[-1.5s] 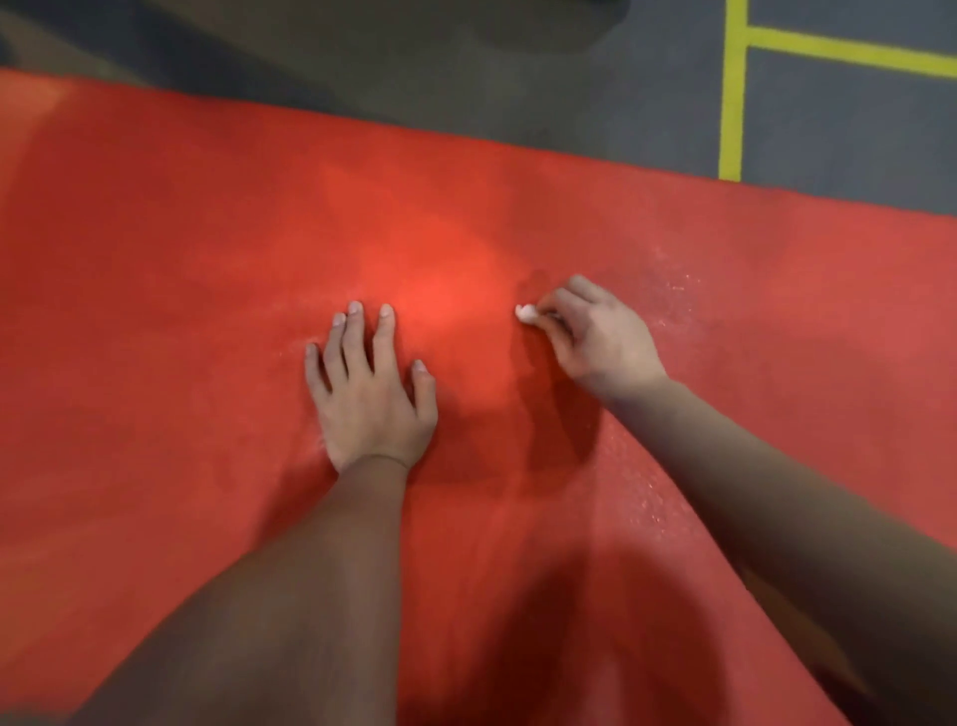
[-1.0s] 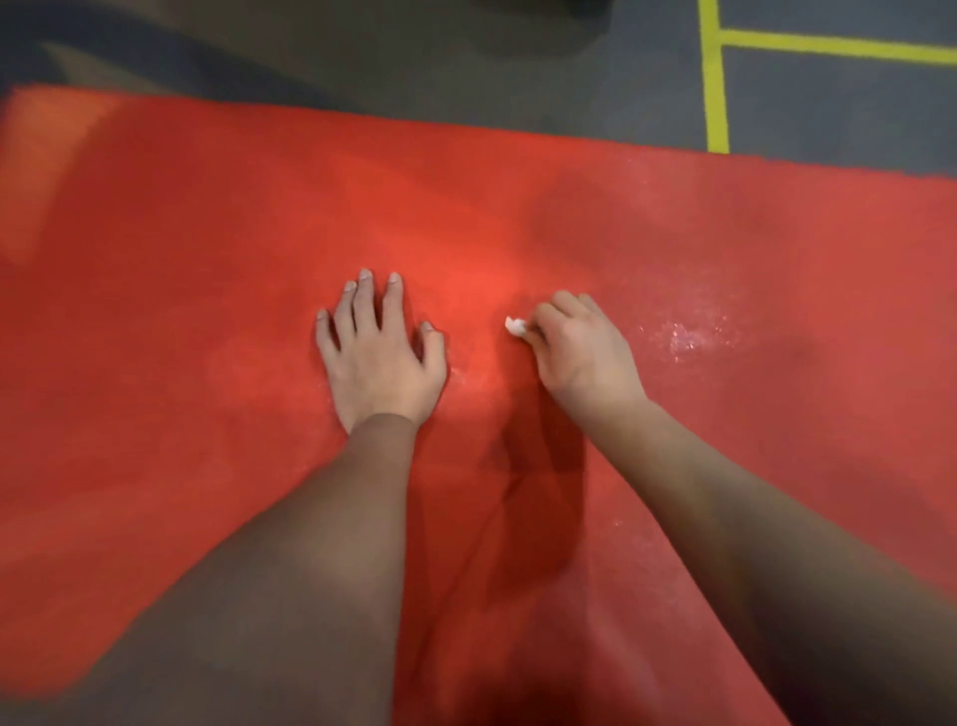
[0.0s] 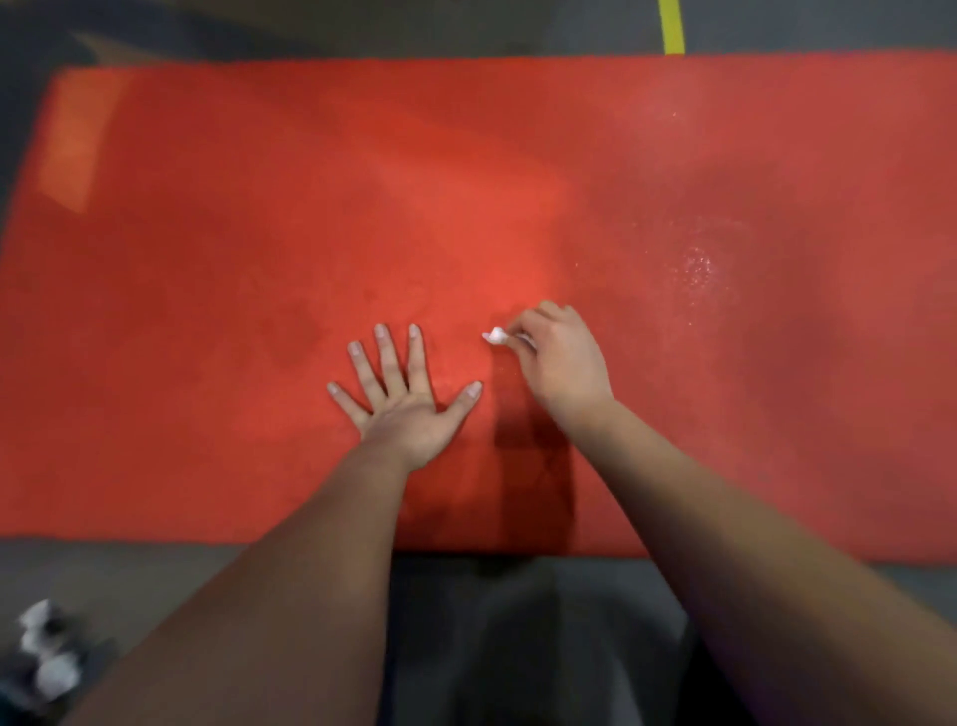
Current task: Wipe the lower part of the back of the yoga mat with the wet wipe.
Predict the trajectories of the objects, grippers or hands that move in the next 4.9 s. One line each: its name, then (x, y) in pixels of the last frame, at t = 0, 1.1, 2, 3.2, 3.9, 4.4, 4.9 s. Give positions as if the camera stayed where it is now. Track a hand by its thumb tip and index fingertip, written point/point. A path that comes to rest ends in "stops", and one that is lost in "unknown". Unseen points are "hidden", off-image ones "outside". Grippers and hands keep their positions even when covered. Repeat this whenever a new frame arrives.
white wet wipe: (498, 337) (519, 535) (536, 345) (538, 210) (521, 150) (519, 111) (522, 79)
left hand: (479, 383)/(411, 326) (484, 385)/(415, 330) (463, 368)/(412, 333) (454, 242)/(411, 210) stops
right hand: (505, 335)/(517, 344) (533, 532)/(538, 533) (551, 345)/(556, 337) (551, 204)/(554, 208) (532, 143)/(540, 152) (535, 100)/(544, 108) (536, 69)/(536, 83)

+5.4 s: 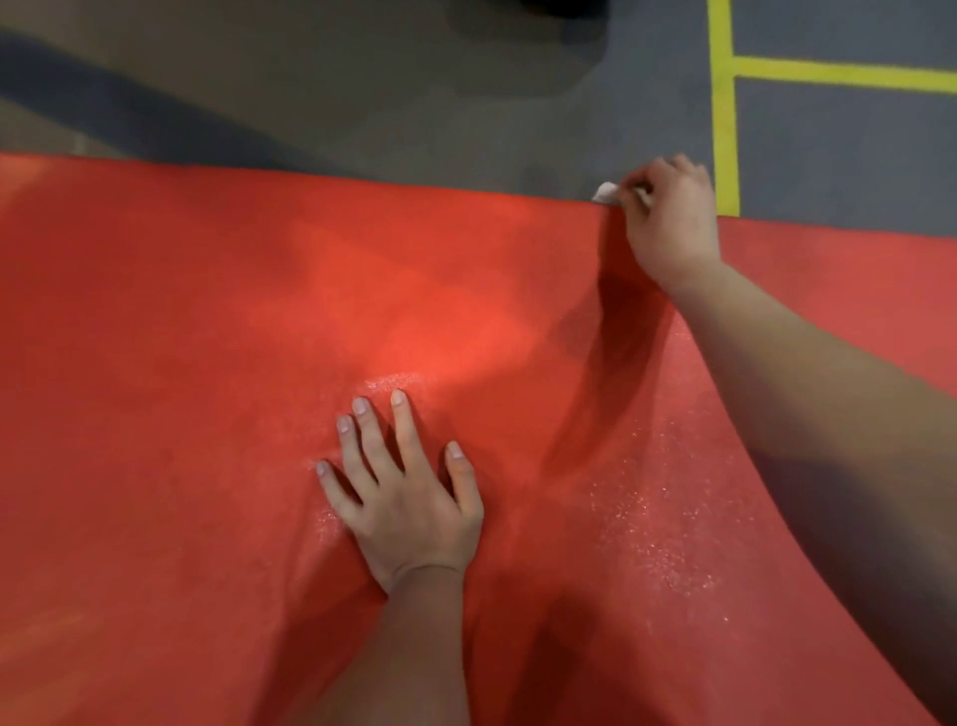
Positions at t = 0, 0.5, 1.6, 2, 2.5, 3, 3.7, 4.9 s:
white wet wipe: (607, 193) (587, 261) (573, 517) (580, 503) (543, 540) (577, 528) (552, 617) outside
left hand: (443, 448)/(387, 401) (446, 445)/(385, 401) (453, 444)/(387, 400) (482, 571)/(437, 502) (483, 622)/(454, 553) (484, 619)/(453, 551) (483, 625)/(455, 557) (491, 599)/(453, 529)
right hand: (625, 192)/(626, 199) (591, 264)/(592, 262) (597, 519)/(580, 508) (604, 510)/(593, 494) (560, 540)/(558, 531) (597, 528)/(595, 532) (580, 626)/(564, 609) outside

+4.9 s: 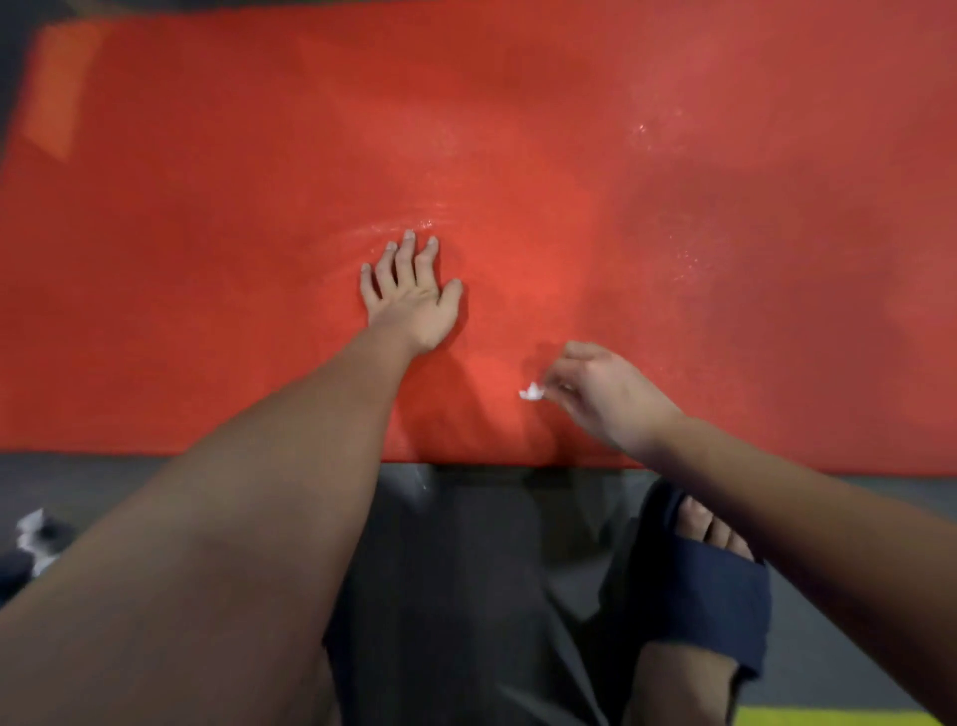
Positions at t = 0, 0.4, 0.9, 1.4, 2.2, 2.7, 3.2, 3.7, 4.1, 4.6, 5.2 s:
white wet wipe: (534, 392) (558, 437) (560, 352) (535, 271) (542, 173) (527, 123) (506, 52) outside (551, 41) (565, 130) (557, 209)
left hand: (457, 278)/(427, 239) (504, 319)/(429, 240) (505, 324)/(430, 238) (433, 198)/(415, 196) (457, 169)/(430, 133) (457, 172)/(429, 136) (458, 170)/(429, 136) (458, 171)/(429, 136) (458, 168)/(429, 135) (470, 172)/(433, 140) (503, 261)/(466, 148)
right hand: (547, 387)/(550, 396) (573, 433)/(576, 440) (579, 353)/(574, 352) (542, 267)/(550, 279) (556, 171)/(554, 175) (538, 119)/(539, 127) (510, 44)/(523, 57) outside (567, 44)/(560, 47) (584, 124)/(589, 134) (572, 213)/(574, 219)

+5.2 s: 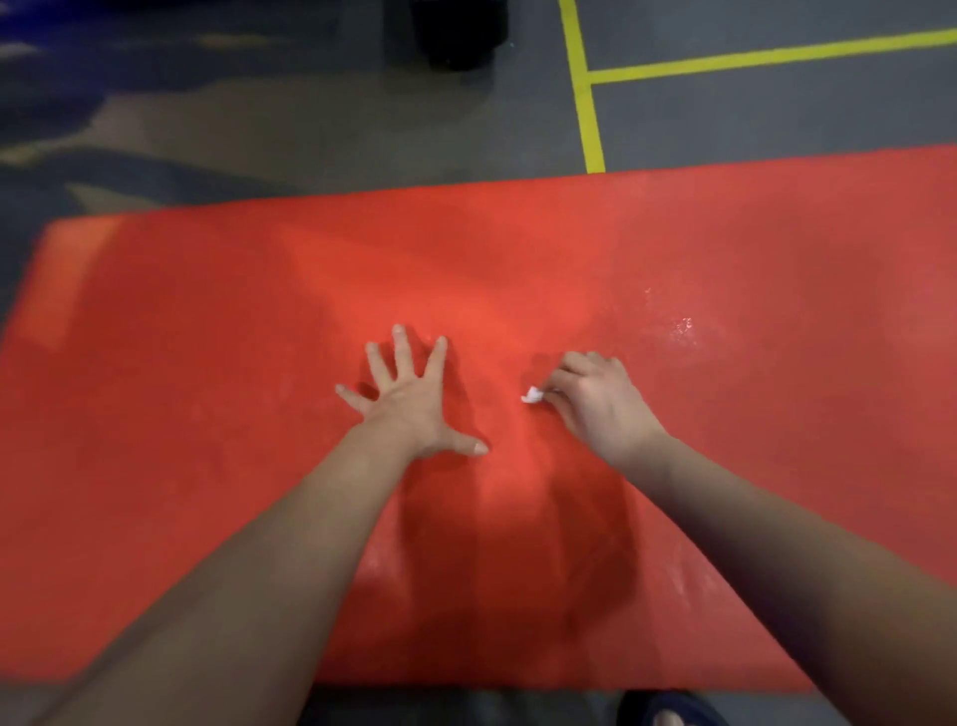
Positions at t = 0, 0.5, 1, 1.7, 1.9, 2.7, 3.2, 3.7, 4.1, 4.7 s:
white wet wipe: (534, 395) (555, 438) (554, 469) (561, 546) (550, 608) (583, 679) (584, 604) (577, 581) (561, 496) (544, 397)
left hand: (482, 452)/(442, 336) (469, 525)/(427, 382) (470, 530)/(431, 380) (470, 533)/(460, 383) (470, 533)/(460, 382) (471, 535)/(464, 381) (471, 534)/(462, 383) (470, 528)/(454, 394) (442, 417)/(436, 405) (465, 334)/(437, 297)
right hand: (549, 400)/(552, 404) (566, 445)/(563, 443) (572, 474)/(567, 471) (577, 552)/(568, 552) (573, 617)/(562, 614) (604, 688)/(601, 682) (603, 616)/(603, 615) (594, 587)/(588, 586) (571, 496)/(566, 502) (557, 394)/(555, 404)

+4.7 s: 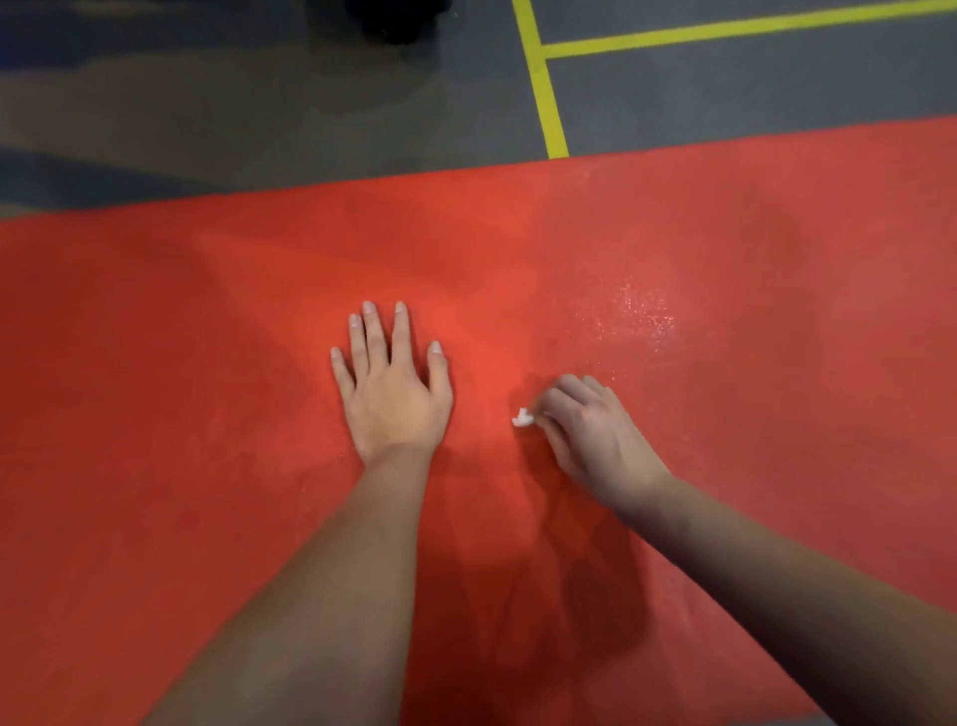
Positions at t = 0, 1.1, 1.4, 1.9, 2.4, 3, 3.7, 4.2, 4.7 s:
white wet wipe: (523, 418) (482, 188) (510, 160) (521, 244) (526, 344) (559, 410) (556, 489) (553, 542) (567, 605)
left hand: (426, 350)/(391, 308) (433, 351)/(391, 304) (431, 348)/(388, 303) (433, 348)/(387, 302) (441, 346)/(391, 305) (482, 416)/(435, 358) (444, 544)/(458, 445) (496, 557)/(451, 459) (509, 577)/(450, 461)
right hand: (538, 414)/(535, 425) (499, 182)/(493, 191) (522, 161)/(528, 169) (536, 245)/(526, 245) (542, 342)/(540, 341) (573, 418)/(582, 417) (576, 498)/(578, 494) (572, 553)/(568, 548) (583, 612)/(579, 601)

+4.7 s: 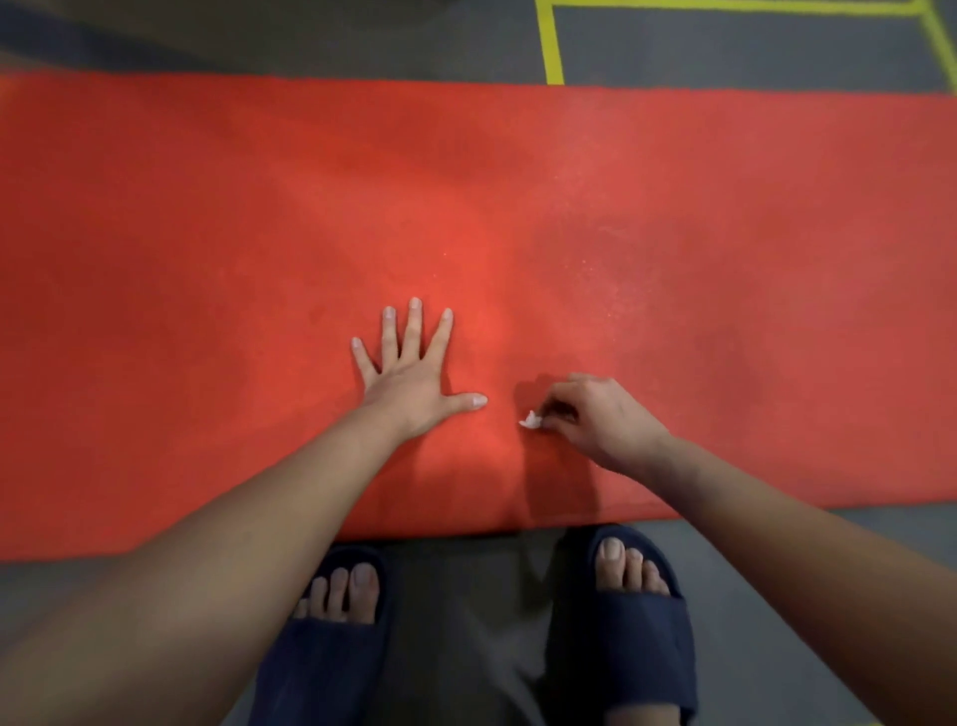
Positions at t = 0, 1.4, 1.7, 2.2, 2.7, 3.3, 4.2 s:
white wet wipe: (532, 421) (540, 367) (536, 330) (528, 219) (522, 160) (538, 80) (547, 154)
left hand: (488, 400)/(446, 310) (443, 269)/(433, 253) (464, 238)/(436, 200) (459, 217)/(421, 170) stops
right hand: (544, 425)/(542, 418) (550, 368)/(553, 371) (545, 328)/(552, 333) (538, 210)/(542, 224) (536, 160)/(529, 159) (556, 82)/(547, 90) (560, 150)/(553, 156)

